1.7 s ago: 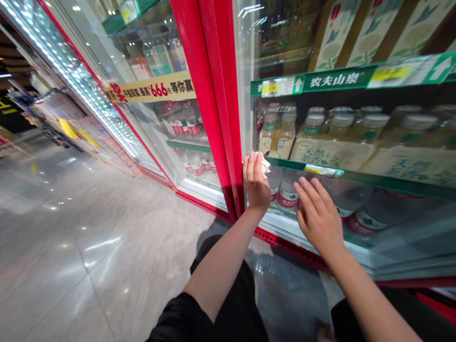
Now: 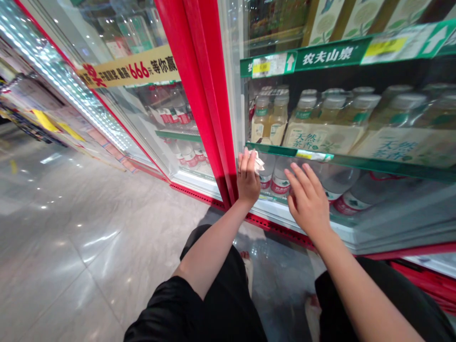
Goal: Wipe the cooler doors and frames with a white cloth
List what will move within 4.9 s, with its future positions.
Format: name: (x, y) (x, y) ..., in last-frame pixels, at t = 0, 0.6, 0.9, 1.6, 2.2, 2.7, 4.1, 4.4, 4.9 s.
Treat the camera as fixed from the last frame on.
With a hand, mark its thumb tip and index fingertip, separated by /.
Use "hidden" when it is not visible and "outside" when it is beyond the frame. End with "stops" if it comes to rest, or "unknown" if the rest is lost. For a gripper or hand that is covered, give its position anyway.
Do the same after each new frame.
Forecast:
white cloth: (256, 164) (245, 164) (249, 162) (268, 170) (267, 162) (262, 159) (270, 168) (278, 163) (276, 161)
left hand: (255, 172)/(253, 154) (248, 170)/(240, 154) (252, 170)/(247, 154) (262, 175)/(270, 160) (259, 171)/(269, 156) (255, 168)/(263, 148) (263, 173)/(273, 160) (270, 171)/(285, 158) (267, 171)/(281, 157)
right hand: (290, 191)/(288, 170) (291, 192)/(288, 171) (290, 191)/(287, 170) (292, 193)/(288, 171) (292, 194)/(287, 172) (292, 194)/(288, 171) (306, 197)/(302, 173) (309, 197)/(305, 173) (313, 198)/(314, 173)

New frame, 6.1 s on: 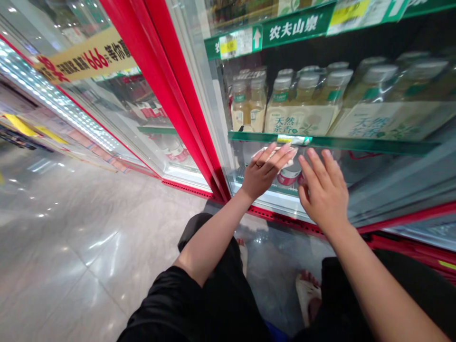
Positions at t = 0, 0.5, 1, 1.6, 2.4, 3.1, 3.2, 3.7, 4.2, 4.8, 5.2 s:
white cloth: (279, 156) (286, 163) (288, 156) (282, 149) (284, 156) (297, 163) (293, 159) (297, 152) (310, 151) (320, 167) (323, 169)
left hand: (271, 165)/(291, 152) (277, 171)/(299, 165) (281, 166)/(306, 161) (277, 160)/(299, 146) (280, 166)/(306, 159) (293, 173)/(321, 170) (291, 169)/(321, 164) (295, 164)/(326, 155) (309, 164)/(339, 154) (318, 175)/(350, 174) (325, 179)/(354, 176)
right hand: (299, 182)/(302, 157) (313, 182)/(316, 155) (325, 183)/(332, 155) (335, 186)/(342, 157) (335, 185)/(341, 155) (341, 181)/(346, 151) (346, 184)/(353, 154) (360, 188)/(369, 158) (380, 189)/(405, 159) (397, 188)/(414, 165) (422, 193)/(453, 167)

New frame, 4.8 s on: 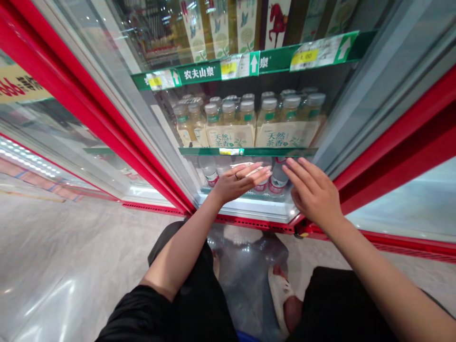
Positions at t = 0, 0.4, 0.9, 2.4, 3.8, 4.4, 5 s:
white cloth: (251, 173) (252, 175) (254, 170) (269, 160) (292, 170) (322, 158) (339, 155)
left hand: (251, 179)/(269, 176) (256, 182)/(272, 177) (252, 176)/(273, 168) (264, 169)/(291, 153) (296, 178)/(319, 166) (324, 174)/(365, 162) (352, 174)/(385, 160)
right hand: (293, 183)/(285, 167) (307, 185)/(304, 167) (306, 188)/(304, 168) (327, 190)/(333, 167) (361, 187)/(378, 163) (387, 193)/(386, 168) (390, 193)/(387, 169)

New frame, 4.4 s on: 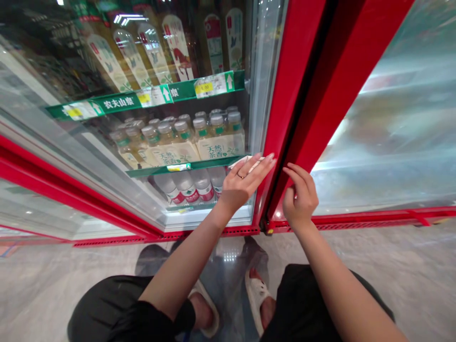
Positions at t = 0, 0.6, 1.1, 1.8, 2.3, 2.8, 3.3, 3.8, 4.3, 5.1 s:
white cloth: (248, 164) (259, 160) (250, 177) (274, 179) (263, 181) (261, 187) (255, 187) (251, 192) (251, 192) (241, 189)
left hand: (254, 177)/(274, 163) (269, 174)/(287, 160) (241, 187)/(259, 173) (226, 191)/(238, 169) (206, 195)/(220, 179) (193, 193)/(206, 176) (193, 196)/(205, 179) (191, 198)/(198, 187) (203, 209)/(218, 198) (202, 205)/(216, 193)
right hand: (292, 186)/(282, 167) (297, 185)/(288, 167) (272, 188)/(262, 178) (268, 187)/(268, 173) (261, 189)/(261, 179) (259, 190)/(257, 184) (250, 190)/(252, 185) (247, 194)/(247, 189) (246, 194)/(247, 189) (237, 195)/(234, 187)

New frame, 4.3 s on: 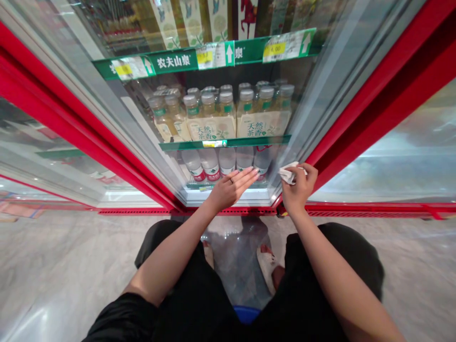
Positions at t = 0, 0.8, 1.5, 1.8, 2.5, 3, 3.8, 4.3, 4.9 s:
white cloth: (290, 173) (281, 169) (259, 172) (274, 167) (261, 168) (253, 169) (249, 162) (243, 161) (217, 157)
left hand: (240, 185)/(259, 176) (237, 182)/(253, 171) (233, 181)/(250, 168) (230, 180)/(247, 167) (224, 177)/(239, 165) (214, 176)/(228, 164) (198, 176)/(208, 156) (190, 177)/(198, 156) (185, 178)/(192, 156)
right hand: (283, 174)/(286, 169) (275, 174)/(274, 166) (251, 180)/(253, 167) (273, 174)/(266, 164) (256, 173)/(248, 169) (250, 171)/(244, 168) (246, 167)/(240, 161) (239, 166)/(234, 158) (219, 163)/(210, 157)

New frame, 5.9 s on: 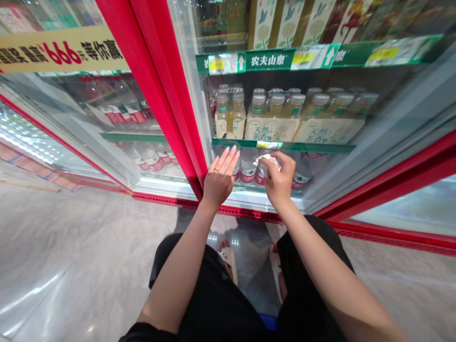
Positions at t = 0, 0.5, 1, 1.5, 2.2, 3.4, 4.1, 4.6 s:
white cloth: (267, 163) (254, 161) (242, 160) (240, 162) (217, 165) (211, 168) (209, 159) (209, 159)
left hand: (227, 173)/(240, 152) (223, 173)/(234, 152) (214, 170)/(222, 148) (206, 168)/(207, 145) (203, 168)/(204, 147) (193, 169)/(193, 147) (196, 172)/(196, 151) (195, 172)/(195, 152)
right hand: (267, 168)/(259, 160) (259, 168)/(252, 158) (246, 166)/(237, 161) (246, 166)/(237, 161) (222, 170)/(212, 160) (215, 173)/(206, 168) (217, 165)/(206, 157) (217, 165)/(207, 158)

